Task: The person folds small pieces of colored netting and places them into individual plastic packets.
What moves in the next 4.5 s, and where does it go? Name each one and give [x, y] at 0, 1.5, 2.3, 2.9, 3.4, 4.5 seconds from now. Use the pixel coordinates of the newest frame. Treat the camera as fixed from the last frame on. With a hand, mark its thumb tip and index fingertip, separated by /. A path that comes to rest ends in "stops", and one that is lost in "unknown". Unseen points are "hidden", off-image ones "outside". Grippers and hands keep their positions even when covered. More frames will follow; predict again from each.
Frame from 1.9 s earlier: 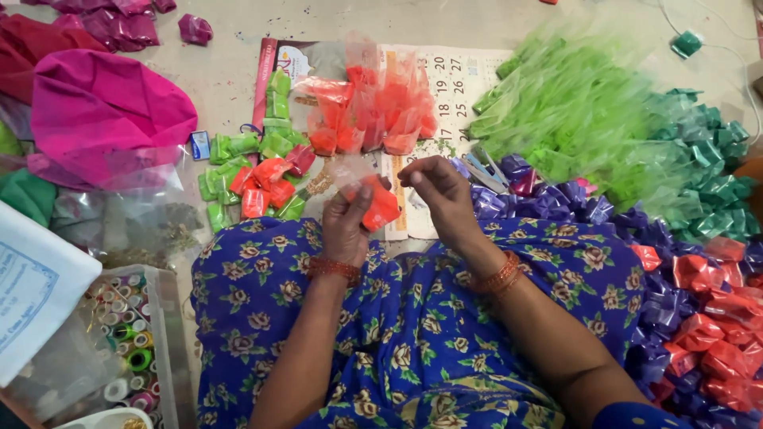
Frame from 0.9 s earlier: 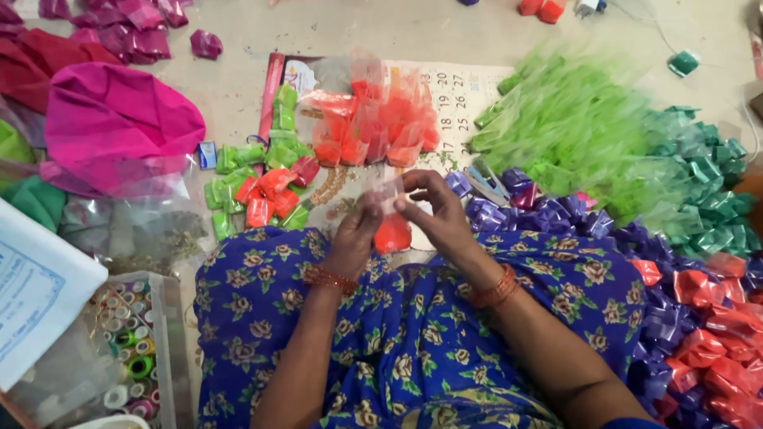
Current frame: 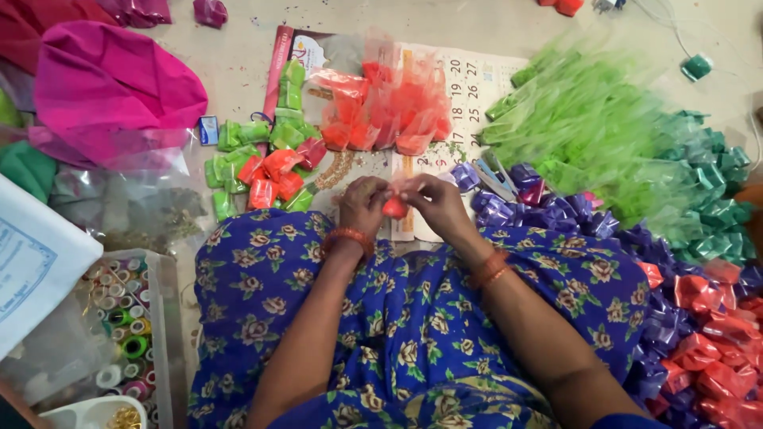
left hand: [390, 193]/[386, 188] [386, 200]/[383, 194] [386, 211]/[379, 200] stops
right hand: [404, 194]/[405, 193] [403, 200]/[405, 193] [398, 210]/[403, 201] stops

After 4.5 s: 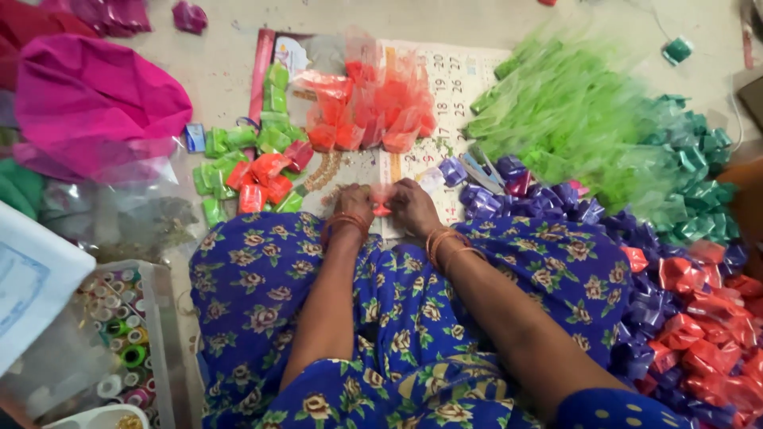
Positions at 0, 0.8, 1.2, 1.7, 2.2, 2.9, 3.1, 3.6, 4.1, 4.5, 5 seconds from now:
small blue and silver stapler: [482, 170] [482, 170] [482, 170] [482, 170] [482, 170] [482, 170] [482, 170] [482, 170] [482, 170] [469, 159] [472, 128]
left hand: [371, 202]/[371, 196] [375, 182]/[379, 187] [368, 179]/[374, 192] [376, 187]/[378, 185] [368, 187]/[375, 182] [376, 192]/[377, 186] [364, 185]/[370, 181] [373, 190]/[376, 187] [380, 194]/[382, 190] [376, 195]/[376, 192] [373, 194]/[374, 187]
right hand: [387, 205]/[386, 193] [392, 181]/[387, 172] [396, 185]/[386, 183] [393, 187]/[388, 171] [398, 184]/[395, 182] [393, 190]/[389, 185] [395, 187]/[392, 182] [394, 188]/[389, 184] [395, 197]/[392, 192] [460, 165]/[467, 150] [484, 129]/[468, 105]

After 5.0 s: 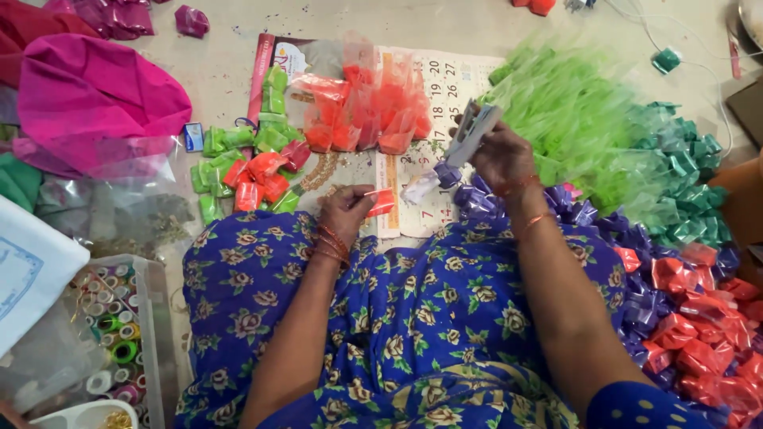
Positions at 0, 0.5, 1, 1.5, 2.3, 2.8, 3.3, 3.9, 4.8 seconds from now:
small orange plastic packet: [380, 203] [382, 207] [380, 205] [355, 194] [307, 155] [302, 179] stops
small orange plastic packet: [393, 141] [393, 141] [393, 141] [393, 141] [403, 168] [372, 206] [344, 200] [372, 205] [361, 215]
small blue and silver stapler: [471, 133] [395, 195] [390, 194] [416, 194] [446, 192] [472, 190] stops
left hand: [373, 196]/[374, 190] [378, 204]/[376, 195] [378, 202]/[377, 198] [341, 188]/[341, 187] [319, 184]/[317, 170] [327, 184]/[340, 193] [305, 192]/[329, 183] [312, 200]/[315, 196] [302, 200]/[327, 193]
right hand: [483, 135]/[469, 112] [386, 212]/[383, 170] [384, 212]/[383, 183] [426, 207]/[424, 184] [418, 143]/[412, 142] [383, 187]/[379, 187] [372, 209]/[371, 208] [382, 225]/[379, 210] [396, 192]/[377, 195]

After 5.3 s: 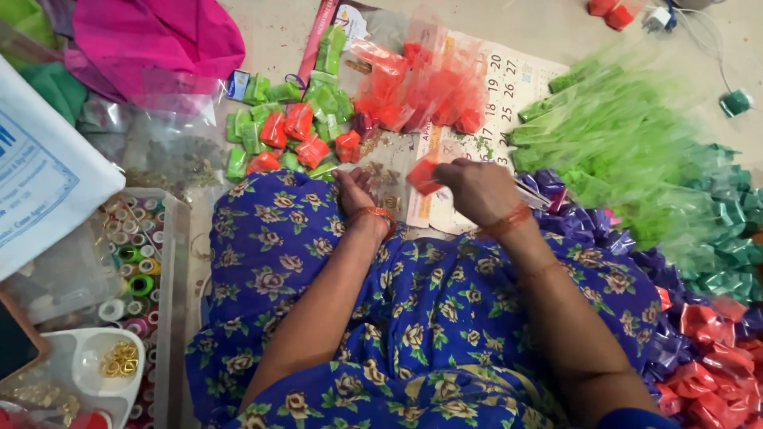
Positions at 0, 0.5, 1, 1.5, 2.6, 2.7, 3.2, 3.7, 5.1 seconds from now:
small orange plastic packet: [424, 176] [431, 180] [421, 188] [413, 192] [437, 223] [436, 224] [436, 210] [420, 206] [410, 192]
left hand: [335, 173]/[362, 169] [337, 171]/[367, 168] [358, 167]/[379, 169] [409, 171]/[414, 162] [433, 199]/[443, 193] [426, 193]/[443, 191] [436, 186]/[444, 187] [409, 176]/[416, 175] [395, 169]/[397, 165]
right hand: [451, 185]/[433, 181] [447, 172]/[443, 174] [436, 182]/[434, 182] [448, 177]/[448, 149] [448, 177]/[455, 169] [446, 177]/[457, 170] [559, 114]/[568, 99] outside [417, 190]/[427, 180]

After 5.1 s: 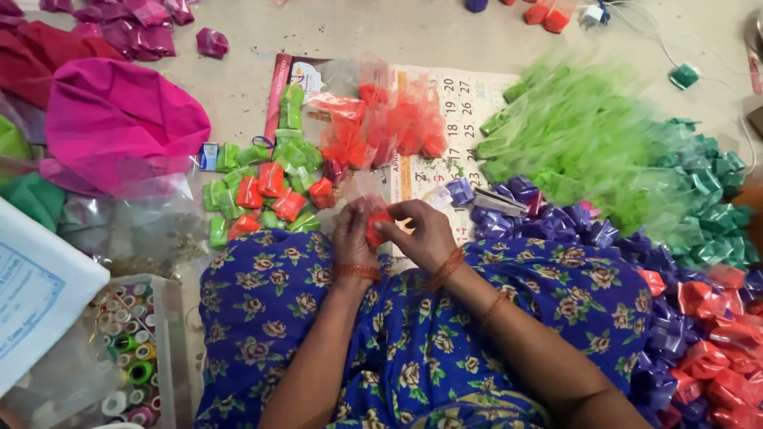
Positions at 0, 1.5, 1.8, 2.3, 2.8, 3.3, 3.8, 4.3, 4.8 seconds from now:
small orange plastic packet: [378, 226] [390, 226] [392, 215] [393, 222] [392, 220] [393, 223] [391, 213] [397, 225] [407, 233]
left hand: [359, 208]/[362, 203] [382, 209]/[378, 205] [388, 205]/[383, 200] [382, 217]/[383, 210] [381, 207]/[382, 204] [384, 216]/[385, 209] [403, 223]/[393, 206] [387, 206]/[399, 206] [403, 216]/[399, 217]
right hand: [380, 226]/[389, 214] [398, 217]/[401, 207] [405, 206]/[407, 199] [400, 215]/[404, 206] [401, 209]/[407, 203] [406, 216]/[406, 208] [400, 204]/[396, 199] [425, 180]/[412, 178] [426, 179]/[416, 180]

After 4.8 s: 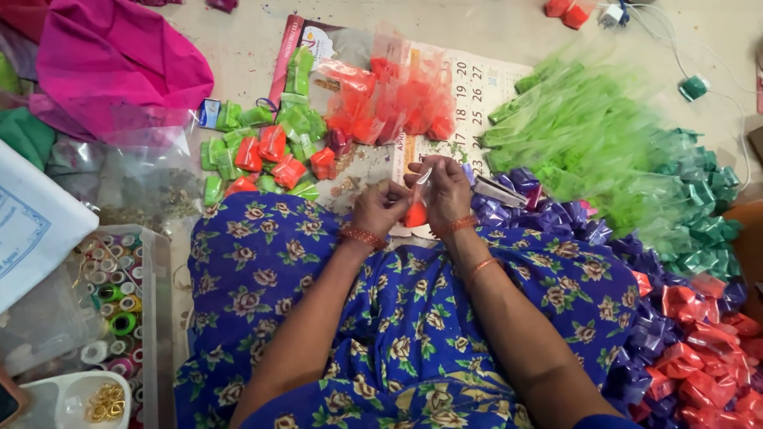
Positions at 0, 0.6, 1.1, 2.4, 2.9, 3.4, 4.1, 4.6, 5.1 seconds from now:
small orange plastic packet: [414, 213] [415, 207] [397, 192] [404, 202] stops
left hand: [412, 196]/[407, 197] [415, 195]/[406, 194] [393, 180]/[386, 179] [396, 189]/[395, 182] [395, 197]/[394, 190] [405, 199]/[390, 189] [387, 175]/[397, 182] [402, 186]/[402, 185] [395, 185]/[397, 179]
right hand: [439, 161]/[428, 160] [437, 156]/[424, 156] [407, 183]/[410, 179] [413, 194]/[417, 187] [416, 201]/[415, 195] [406, 195]/[412, 192] [415, 184]/[408, 175] [420, 183]/[409, 169] [420, 182]/[417, 179]

